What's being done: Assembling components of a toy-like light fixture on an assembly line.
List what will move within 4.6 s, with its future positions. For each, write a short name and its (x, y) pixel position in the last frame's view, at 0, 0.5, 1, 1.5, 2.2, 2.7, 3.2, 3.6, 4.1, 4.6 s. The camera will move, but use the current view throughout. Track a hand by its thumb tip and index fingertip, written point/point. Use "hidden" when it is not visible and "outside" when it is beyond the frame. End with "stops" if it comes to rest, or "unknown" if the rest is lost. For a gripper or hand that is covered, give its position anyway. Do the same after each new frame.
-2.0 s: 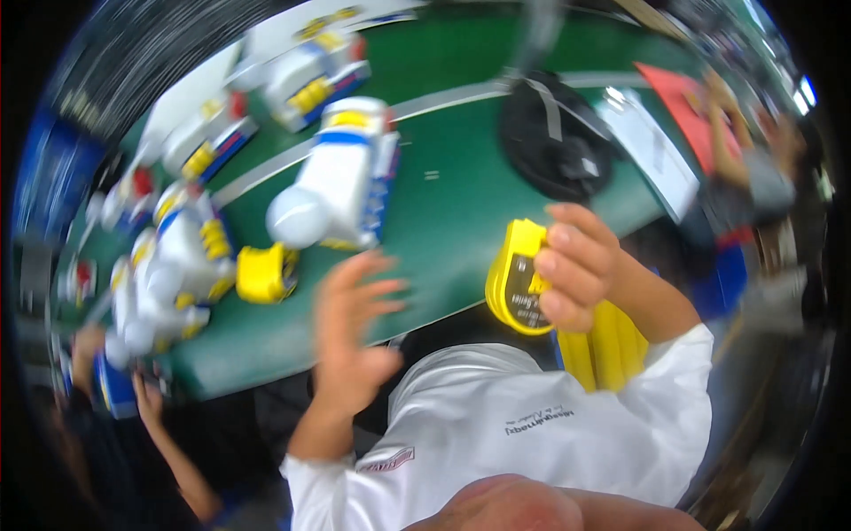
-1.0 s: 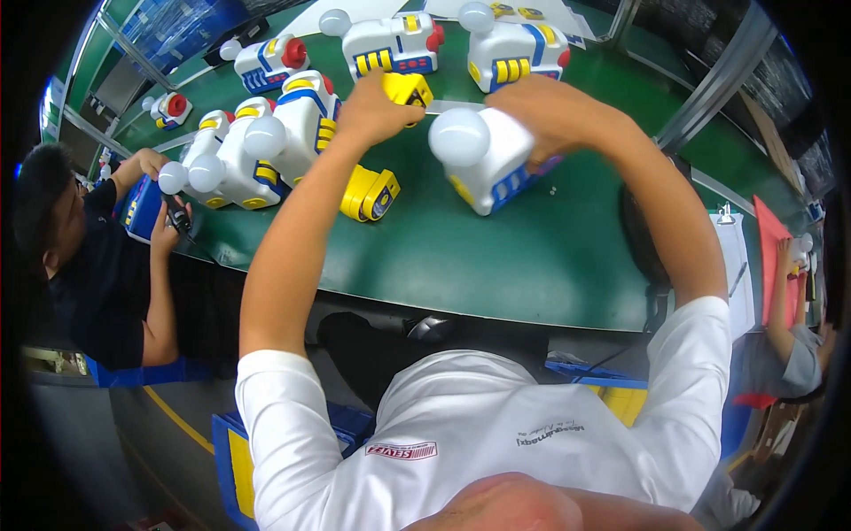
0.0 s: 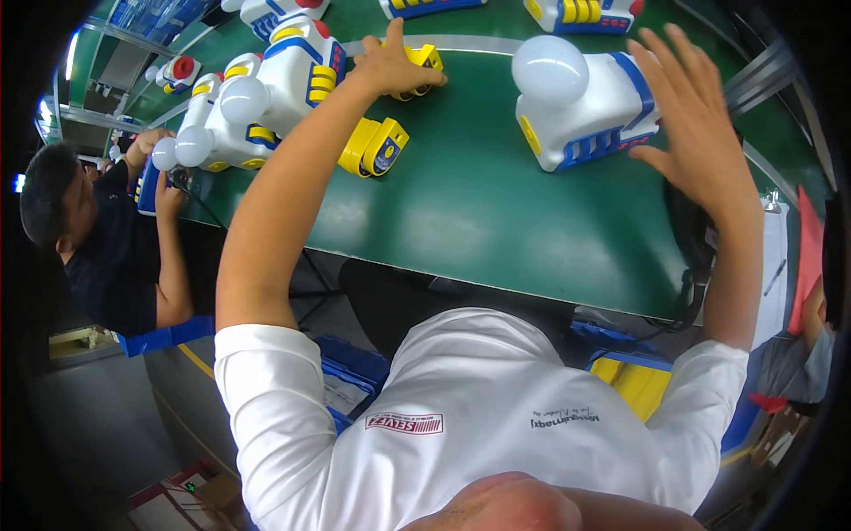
stack of yellow plastic cartridges: (416, 69) (394, 70) stops
stack of yellow plastic cartridges: (372, 147) (372, 147) (372, 147) (372, 147) (376, 128) (454, 194) (476, 222) (357, 189) (344, 170) (344, 170)
stack of yellow plastic cartridges: hidden hidden (381, 507) (397, 502) (338, 477) (338, 255) (370, 115) stops
left hand: (438, 81)/(395, 24) (302, 292)/(269, 234) (382, 518)/(378, 524) (404, 494)/(392, 512) (349, 484)/(324, 474) (350, 278)/(299, 236) (383, 141)/(332, 102) (328, 226)/(283, 188) (369, 193)/(282, 171) (376, 183)/(356, 169)
right hand: (651, 138)/(623, 46) (514, 295)/(496, 297) (441, 281)/(416, 275) (458, 238)/(435, 238) (419, 114)/(344, 117) (486, 189)/(426, 173) (493, 217)/(452, 201) (362, 185)/(336, 184) (464, 264)/(415, 232) (571, 290)/(555, 232)

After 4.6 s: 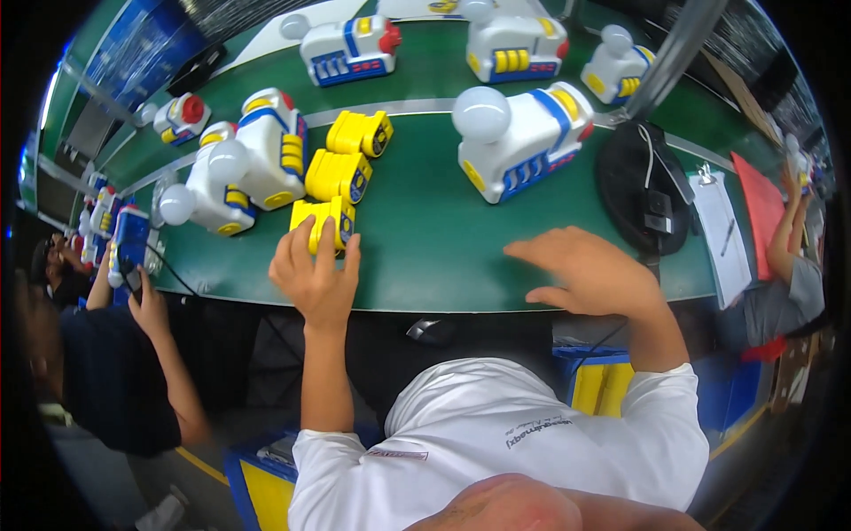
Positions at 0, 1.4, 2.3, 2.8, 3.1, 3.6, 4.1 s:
bunch of three yellow cartridges: hidden (378, 246) (455, 224) (547, 223) (568, 195) (555, 189) (545, 189)
left hand: (348, 238)/(331, 224) (390, 251)/(359, 228) (444, 284)/(427, 227) (497, 182)/(470, 116) (526, 196)/(486, 133) (527, 193)/(483, 135) (520, 190)/(477, 133)
right hand: (538, 299)/(514, 252) (394, 151)/(373, 130) (469, 256)/(468, 203) (538, 251)/(550, 203) (559, 218)/(579, 178) (546, 213)/(567, 163) (541, 214)/(571, 146)

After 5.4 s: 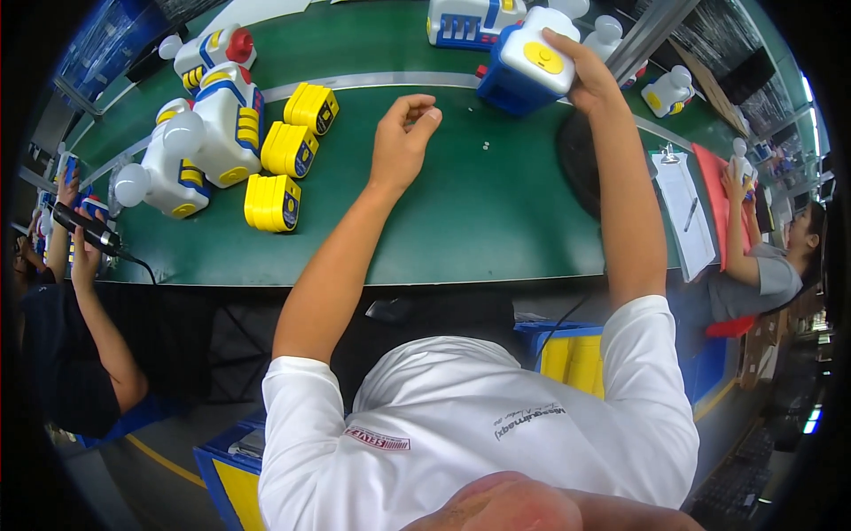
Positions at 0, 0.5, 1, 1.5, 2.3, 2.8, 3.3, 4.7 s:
white toy train lamp with bulb: (529, 64) (500, 97) (484, 88) (255, 109) (119, 171) (128, 162) stops
white toy train lamp with bulb: (468, 21) (468, 21) (468, 21) (468, 21) (468, 21) (545, 40) (545, 48) (498, 96)
left hand: (437, 113)/(433, 102) (509, 143)/(446, 80) (504, 124)/(429, 69) unknown
right hand: (541, 35)/(537, 35) (489, 125)/(540, 82) (543, 131)/(561, 99) (553, 163)/(603, 129) (518, 119)/(527, 70) (565, 47)/(553, 12) (566, 52)/(553, 22) (353, 169)/(330, 169)

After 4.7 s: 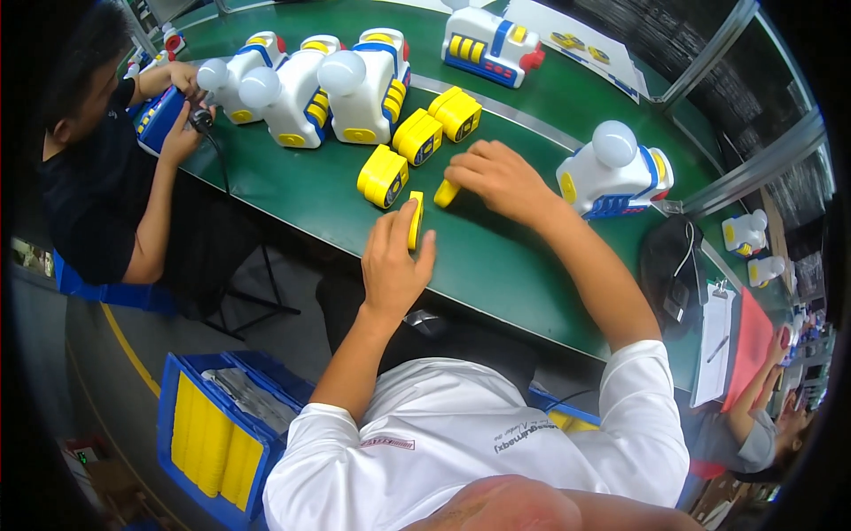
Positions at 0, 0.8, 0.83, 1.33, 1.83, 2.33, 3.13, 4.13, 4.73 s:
bunch of three yellow cartridges: (416, 219) (455, 218) (458, 219) (496, 215) (522, 224) (538, 229) (619, 227) (616, 220) (613, 213)
left hand: (427, 234)/(416, 201) (459, 244)/(435, 201) (465, 247)/(440, 202) (461, 213)/(466, 164) (493, 214)/(514, 170) (527, 214)/(541, 174) (594, 215)/(578, 151) stops
right hand: (470, 184)/(453, 174) (496, 226)/(474, 215) (493, 231)/(479, 211) (493, 240)/(520, 190) (516, 249)/(537, 205) (531, 254)/(551, 213) (605, 238)/(634, 219) (603, 234)/(649, 204) (627, 215)/(667, 178)

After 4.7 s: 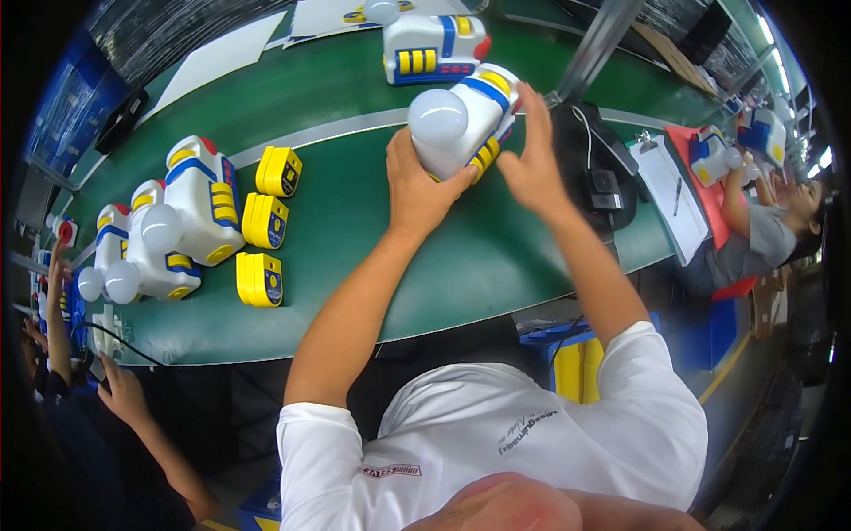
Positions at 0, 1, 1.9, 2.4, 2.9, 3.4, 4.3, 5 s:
white toy train lamp with bulb: (468, 122) (331, 15) (48, 234) (118, 251) (117, 268) (118, 259) (122, 265) (122, 265)
white toy train lamp with bulb: (435, 48) (435, 48) (435, 48) (435, 48) (472, 38) (343, 32) (459, 30) (466, 26)
bunch of three yellow cartridges: (484, 158) (293, 15) hidden hidden hidden hidden hidden hidden
left hand: (470, 173)/(416, 128) (264, 31)/(277, 50) (76, 242)/(39, 256) (129, 281)/(113, 297) (135, 305)/(116, 321) (139, 295)/(122, 305) (181, 370)/(173, 372) (298, 374)/(262, 366)
right hand: (498, 152)/(517, 89) (441, 159)/(437, 134) (448, 153)/(436, 134) (532, 61)/(518, 19) (508, 48)/(498, 31) (440, 1)/outside (428, 35)/(443, 15) (457, 58)/(448, 14)

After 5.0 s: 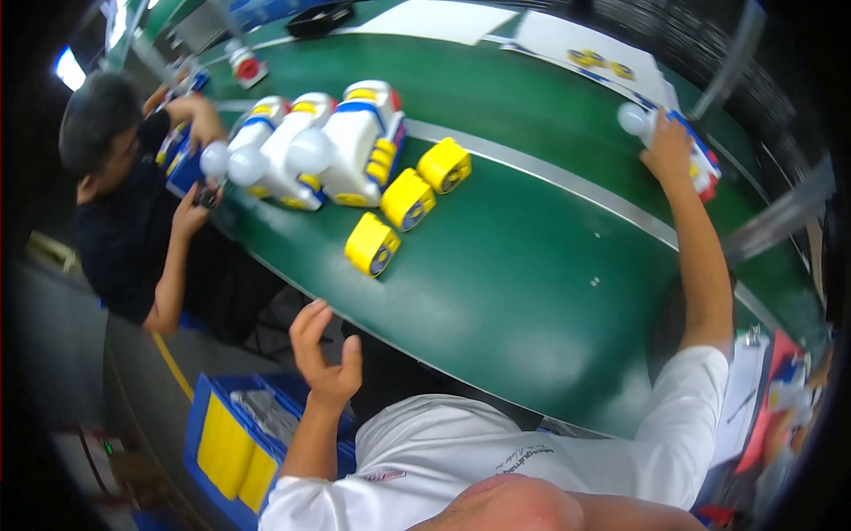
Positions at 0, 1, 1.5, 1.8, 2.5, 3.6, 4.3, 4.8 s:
white toy train lamp with bulb: (682, 150) (698, 220) stops
left hand: (352, 337)/(328, 311) (370, 300)/(341, 265) (398, 270)/(350, 216) (382, 263)/(358, 216) (374, 275)/(345, 247) (381, 275)/(344, 246) stops
right hand: (651, 153)/(662, 106) (686, 151)/(695, 118) (536, 196)/(542, 168) (532, 201)/(536, 174) (525, 206)/(526, 178) stops

